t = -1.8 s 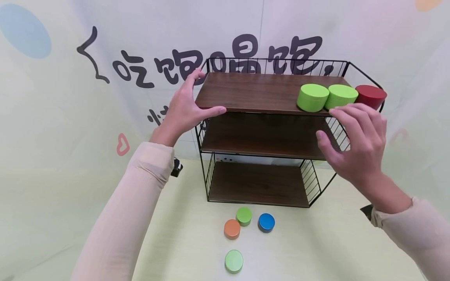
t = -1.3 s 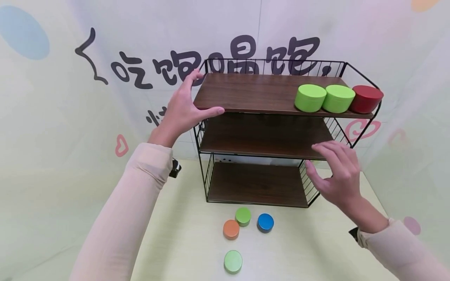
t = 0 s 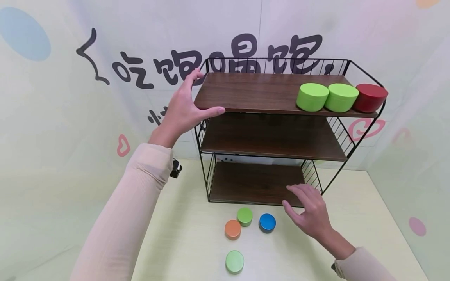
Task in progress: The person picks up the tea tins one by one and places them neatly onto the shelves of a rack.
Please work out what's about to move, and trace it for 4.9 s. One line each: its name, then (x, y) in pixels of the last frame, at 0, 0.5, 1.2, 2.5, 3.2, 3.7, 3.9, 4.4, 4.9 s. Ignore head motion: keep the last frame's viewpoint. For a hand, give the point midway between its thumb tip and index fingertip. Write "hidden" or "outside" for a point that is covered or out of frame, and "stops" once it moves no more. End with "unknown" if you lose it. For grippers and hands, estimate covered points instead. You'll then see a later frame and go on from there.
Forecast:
right hand: (278, 194) (271, 205) (262, 218) (260, 221) (261, 222) (260, 222) (261, 222) (261, 221) (263, 216)

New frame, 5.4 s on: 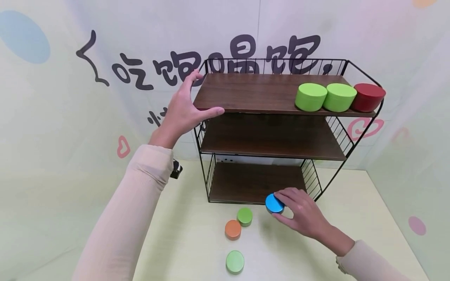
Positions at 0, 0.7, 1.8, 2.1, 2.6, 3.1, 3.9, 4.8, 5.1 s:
blue round tea tin: (275, 205) (279, 182) (281, 146) (282, 129) (285, 107) (284, 96) stops
right hand: (267, 205) (271, 184) (273, 149) (274, 132) (276, 109) (277, 94) (276, 93) (294, 88) (296, 108)

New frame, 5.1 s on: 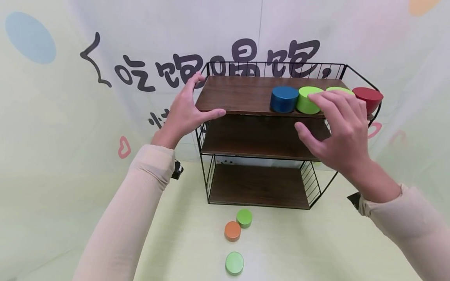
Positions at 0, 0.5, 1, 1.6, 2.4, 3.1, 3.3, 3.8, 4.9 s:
right hand: (297, 110) (289, 138) (275, 164) (259, 190) (236, 234) (229, 259) (228, 261) stops

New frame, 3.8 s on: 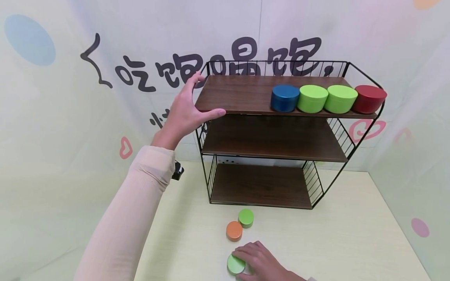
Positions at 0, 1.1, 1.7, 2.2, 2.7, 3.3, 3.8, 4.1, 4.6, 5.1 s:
green round tea tin: (236, 264) (237, 263) (237, 262) (239, 251) (242, 237) (244, 222) (243, 200) (243, 184) (250, 155) (251, 129)
right hand: (228, 263) (227, 263) (228, 262) (231, 251) (234, 239) (236, 224) (235, 202) (235, 186) (242, 159) (243, 131)

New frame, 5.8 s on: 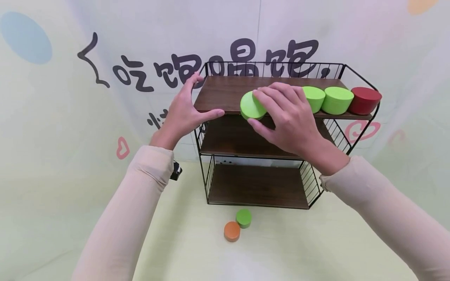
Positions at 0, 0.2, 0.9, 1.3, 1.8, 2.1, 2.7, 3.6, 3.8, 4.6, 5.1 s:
right hand: (245, 106) (246, 100) (247, 96) (248, 94) (262, 88) (273, 108) (268, 146) (251, 188) (247, 194) (242, 208) (240, 216)

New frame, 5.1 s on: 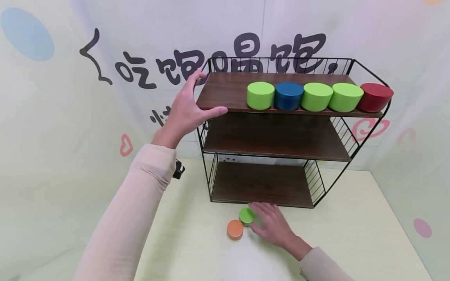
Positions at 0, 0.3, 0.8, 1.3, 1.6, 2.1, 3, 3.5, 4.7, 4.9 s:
green round tea tin: (247, 216) (247, 216) (247, 216) (247, 216) (246, 216) (246, 217) (248, 219) (248, 214) (240, 195) (241, 191)
right hand: (243, 215) (242, 217) (241, 217) (239, 216) (239, 216) (239, 216) (241, 218) (240, 213) (234, 195) (234, 191)

